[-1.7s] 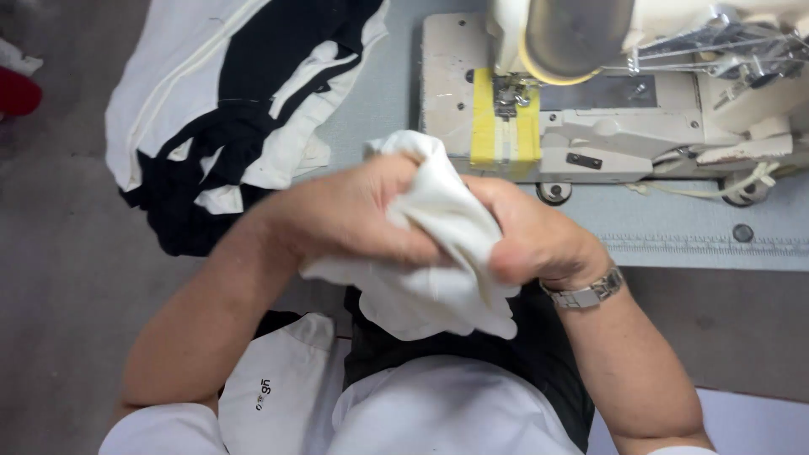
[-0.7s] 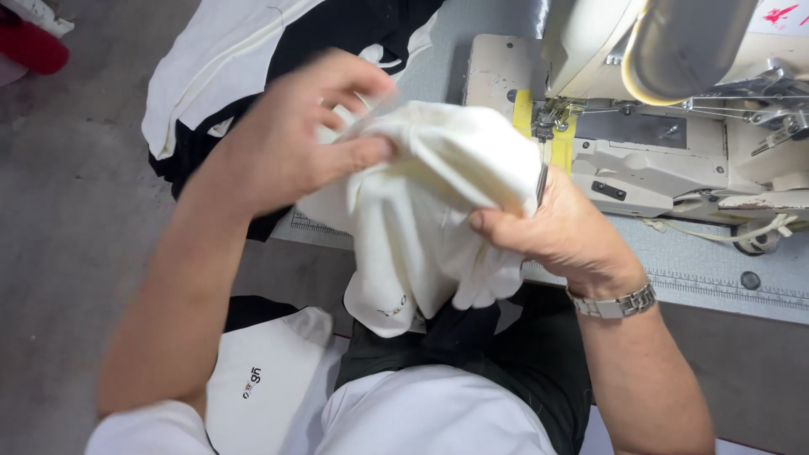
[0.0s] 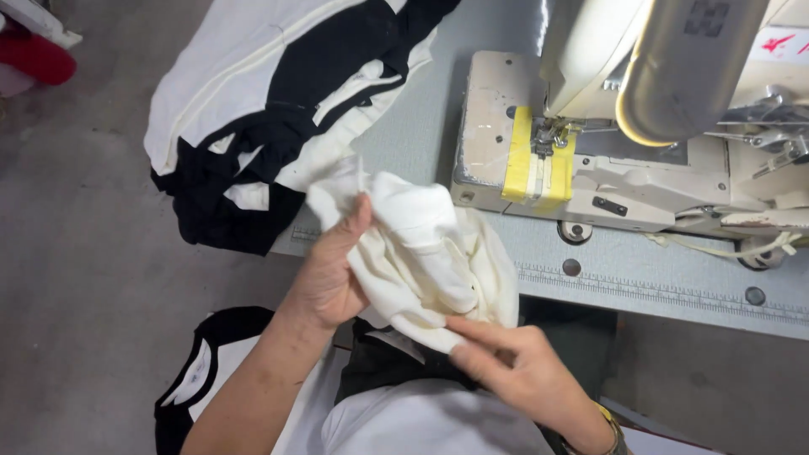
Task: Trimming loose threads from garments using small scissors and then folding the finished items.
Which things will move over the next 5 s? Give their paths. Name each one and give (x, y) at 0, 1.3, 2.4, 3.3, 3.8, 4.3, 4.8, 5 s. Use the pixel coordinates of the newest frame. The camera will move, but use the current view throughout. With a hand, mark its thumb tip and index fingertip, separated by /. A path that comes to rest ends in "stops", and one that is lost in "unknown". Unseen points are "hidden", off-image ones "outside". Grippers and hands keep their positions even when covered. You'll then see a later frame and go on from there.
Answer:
white T-shirt with black sleeves: (423, 259) (423, 257) (428, 262) (447, 261) (442, 265) stops
black scissors with green handle: hidden (488, 321) (517, 298) (527, 302) (540, 316) (521, 289) (530, 297) (540, 280)
left hand: (367, 197)/(399, 194) (450, 269)/(438, 225) (462, 277)/(457, 234) (456, 252)/(460, 228) (443, 237)/(444, 206) (451, 246)/(454, 220) stops
right hand: (458, 353)/(446, 328) (470, 302)/(465, 310) (517, 272)/(495, 284) (495, 262)/(499, 257) (547, 273)/(521, 292) (499, 288)/(505, 309) (507, 288)/(506, 300) (538, 287)/(517, 304)

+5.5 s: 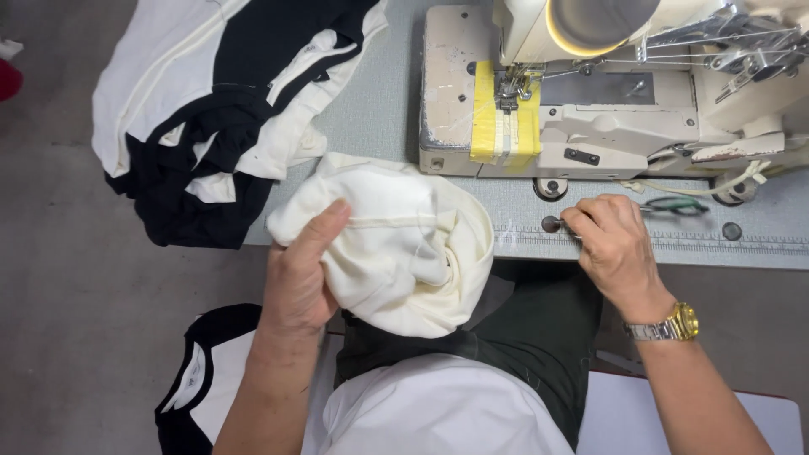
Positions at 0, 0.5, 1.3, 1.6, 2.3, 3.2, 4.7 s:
white T-shirt with black sleeves: (389, 244) (385, 262) (378, 286) (426, 268) (433, 256) (422, 249) (432, 255)
black scissors with green handle: (647, 209) (626, 200) stops
left hand: (344, 207)/(338, 175) (342, 258)/(358, 214) (391, 281)/(401, 239) (411, 238)/(413, 223) (417, 253)/(436, 207) (460, 231)/(441, 190) (443, 227)/(434, 195)
right hand: (595, 218)/(569, 216) (410, 336)/(435, 279) (416, 278)/(417, 219) (494, 235)/(482, 237) (559, 211)/(548, 216) (499, 246)/(488, 240) (517, 252)/(509, 241)

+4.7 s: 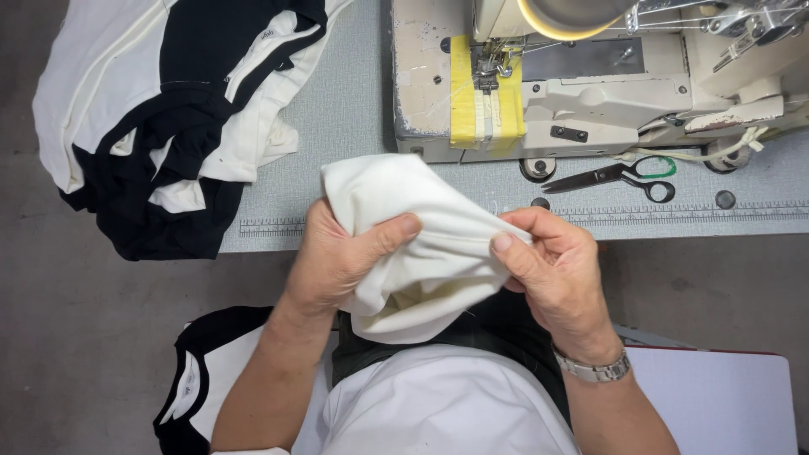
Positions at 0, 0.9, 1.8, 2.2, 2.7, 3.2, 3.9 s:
white T-shirt with black sleeves: (417, 250) (229, 272) (216, 185) (226, 192) (233, 248) (155, 396) (262, 397)
left hand: (424, 224)/(412, 189) (104, 336)/(109, 236) (75, 302)/(22, 310) (123, 165)/(93, 164) outside outside outside
right hand: (505, 242)/(496, 230) (391, 293)/(396, 203) (368, 283)/(371, 299) (287, 255)/(294, 265) (476, 247)/(492, 228) (157, 243)/(170, 261) (299, 333)/(297, 310)

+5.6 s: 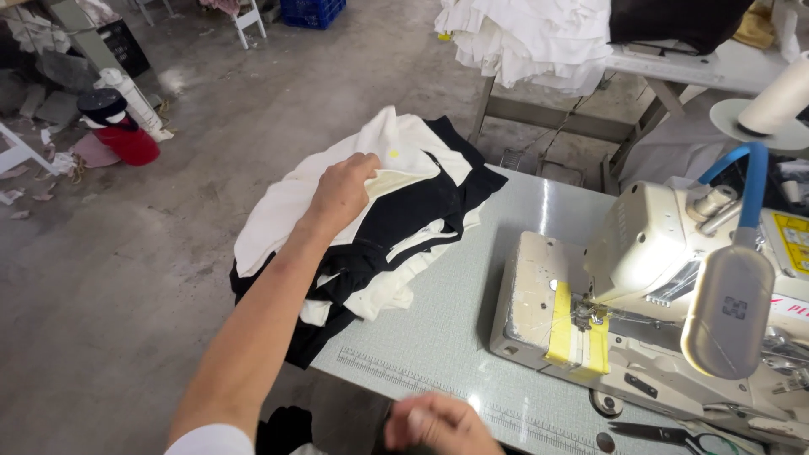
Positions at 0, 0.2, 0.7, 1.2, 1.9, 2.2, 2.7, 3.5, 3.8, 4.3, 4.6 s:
white T-shirt with black sleeves: (360, 202) (347, 214) (374, 302) (366, 311) (377, 312) (394, 325) (425, 357) (436, 359) (438, 361) (438, 351) (433, 352)
small yellow sticker: (393, 154) hidden hidden hidden (492, 403) (519, 404) (534, 398) (558, 390) (569, 397) (561, 405) (579, 411)
left hand: (340, 189)/(371, 180) (380, 273)/(400, 265) outside (267, 345)/(263, 347) (439, 354)/(460, 341) (539, 389)/(548, 389) (524, 395)/(536, 380) (558, 407)/(558, 398) (556, 412)/(552, 403) (549, 415)/(541, 409) (551, 420)/(540, 411)
right hand: (407, 413)/(390, 415) (459, 312)/(396, 313) (486, 365)/(465, 342) (461, 396)/(424, 389) (498, 414)/(510, 366) (523, 414)/(548, 371) (597, 389)/(569, 396) (590, 408)/(594, 401) (580, 410)/(579, 403) (592, 424)/(592, 430) (586, 424)/(579, 416)

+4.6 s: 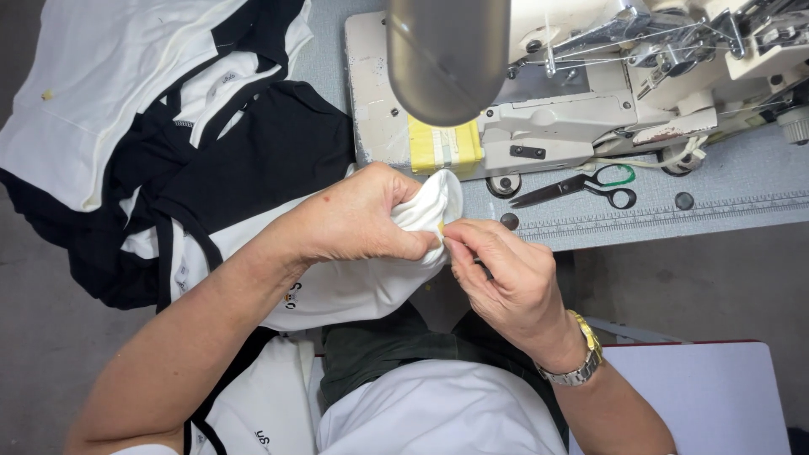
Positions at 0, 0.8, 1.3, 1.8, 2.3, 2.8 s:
white T-shirt with black sleeves: (303, 227) (304, 221) (316, 223) (303, 232) (315, 247) (149, 196)
small yellow sticker: (442, 229) (538, 218) (508, 234) (506, 234) (503, 234) (499, 235)
left hand: (430, 245)/(418, 241) (421, 250)/(413, 241) (425, 218)/(397, 244) (444, 259)/(431, 270) (363, 242)/(370, 217) (124, 135)/(187, 159)
right hand: (453, 239)/(444, 234) (550, 217)/(549, 221) (538, 259)/(511, 232) (465, 292)/(458, 208) (470, 214)/(455, 231) (226, 209)/(220, 194)

